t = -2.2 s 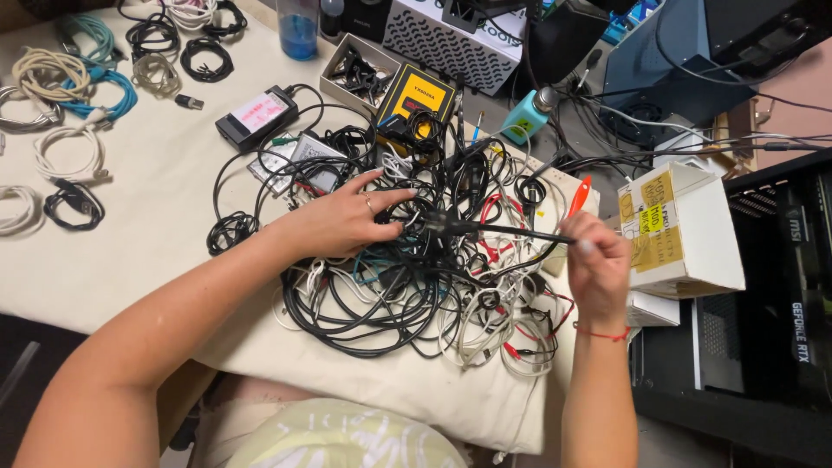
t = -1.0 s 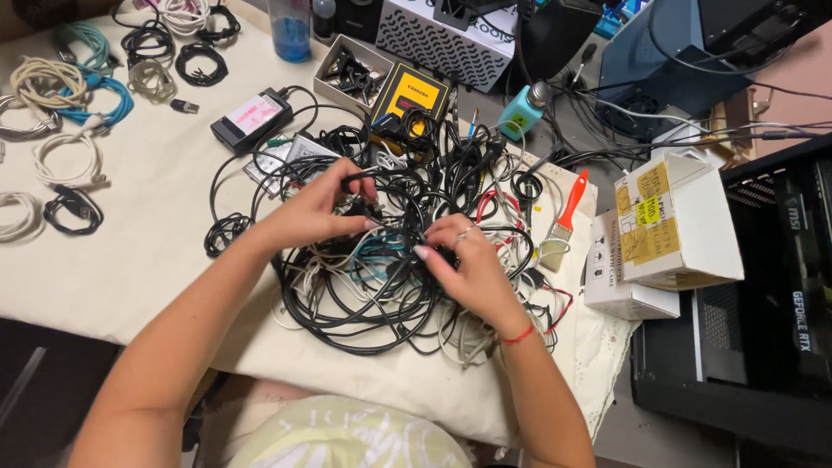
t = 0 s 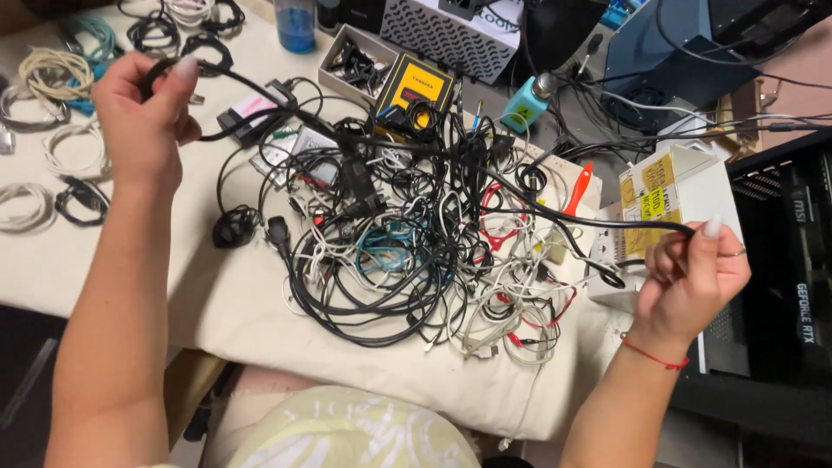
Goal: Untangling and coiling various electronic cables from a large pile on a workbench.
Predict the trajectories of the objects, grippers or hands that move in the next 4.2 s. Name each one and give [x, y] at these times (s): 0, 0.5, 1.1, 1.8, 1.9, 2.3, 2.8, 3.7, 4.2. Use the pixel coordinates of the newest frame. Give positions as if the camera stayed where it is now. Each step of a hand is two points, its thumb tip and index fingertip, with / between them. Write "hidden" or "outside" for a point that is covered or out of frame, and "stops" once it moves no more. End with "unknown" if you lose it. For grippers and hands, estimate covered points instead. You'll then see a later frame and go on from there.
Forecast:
thick black power cable: [435, 152] [360, 169] [358, 180] [411, 157] [429, 168] [446, 187] [531, 185] [507, 275] [562, 217]
left hand: [189, 62]/[158, 97] [64, 1]/[53, 77] [0, 66]/[12, 54] [337, 174]/[375, 170] [383, 203]/[420, 190] [405, 173]/[404, 177] [390, 202]/[369, 216] [491, 205]/[504, 200] [574, 148]/[550, 142]
right hand: [710, 222]/[690, 239] [539, 274]/[541, 292] [541, 223]/[548, 233] [523, 201]/[502, 142] [490, 195]/[472, 141] [498, 204]/[499, 188] [706, 185]/[711, 190] [474, 317]/[478, 311] [504, 271]/[552, 251]

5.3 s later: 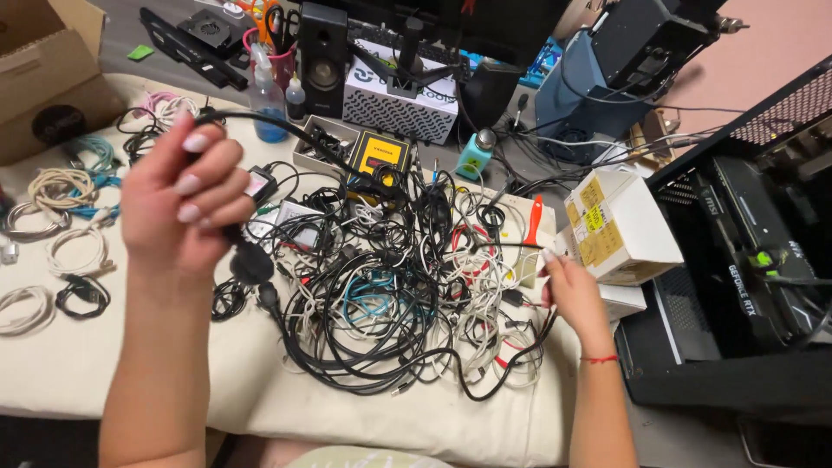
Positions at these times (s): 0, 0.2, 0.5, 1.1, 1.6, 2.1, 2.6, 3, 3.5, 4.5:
thick black power cable: [410, 221] [409, 229] [417, 216] [406, 242] [432, 248] [441, 226] [414, 192] [426, 192] [430, 190] [431, 292]
left hand: [191, 114]/[193, 149] [297, 155]/[331, 183] [294, 144]/[349, 108] [402, 239]/[425, 197] [413, 235]/[431, 197] [357, 202]/[372, 170] [381, 225]/[430, 231] [380, 226]/[393, 254] [389, 242]/[400, 260] [392, 319]/[368, 344]
right hand: [548, 255]/[543, 283] [483, 264]/[497, 238] [453, 266]/[444, 260] [433, 253]/[437, 278] [443, 268]/[445, 251] [492, 257]/[483, 236] [446, 198]/[450, 216] [461, 191]/[484, 225] [474, 189]/[481, 160] [459, 287]/[460, 274]

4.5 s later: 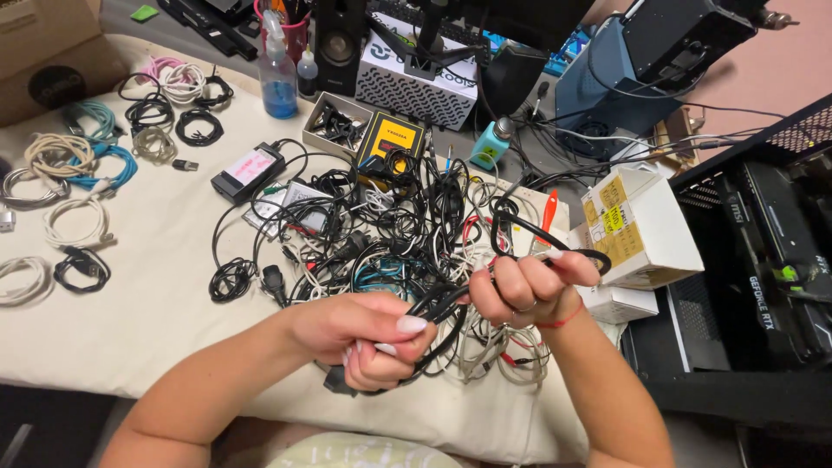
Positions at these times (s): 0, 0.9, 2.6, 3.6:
thick black power cable: [455, 296] [431, 270] [421, 179] [413, 232]
left hand: [416, 326]/[388, 350] [412, 294]/[380, 326] outside [432, 243]/[460, 181]
right hand: [483, 290]/[484, 276] [467, 246]/[456, 269] [537, 244]/[558, 276] [401, 283]/[420, 287]

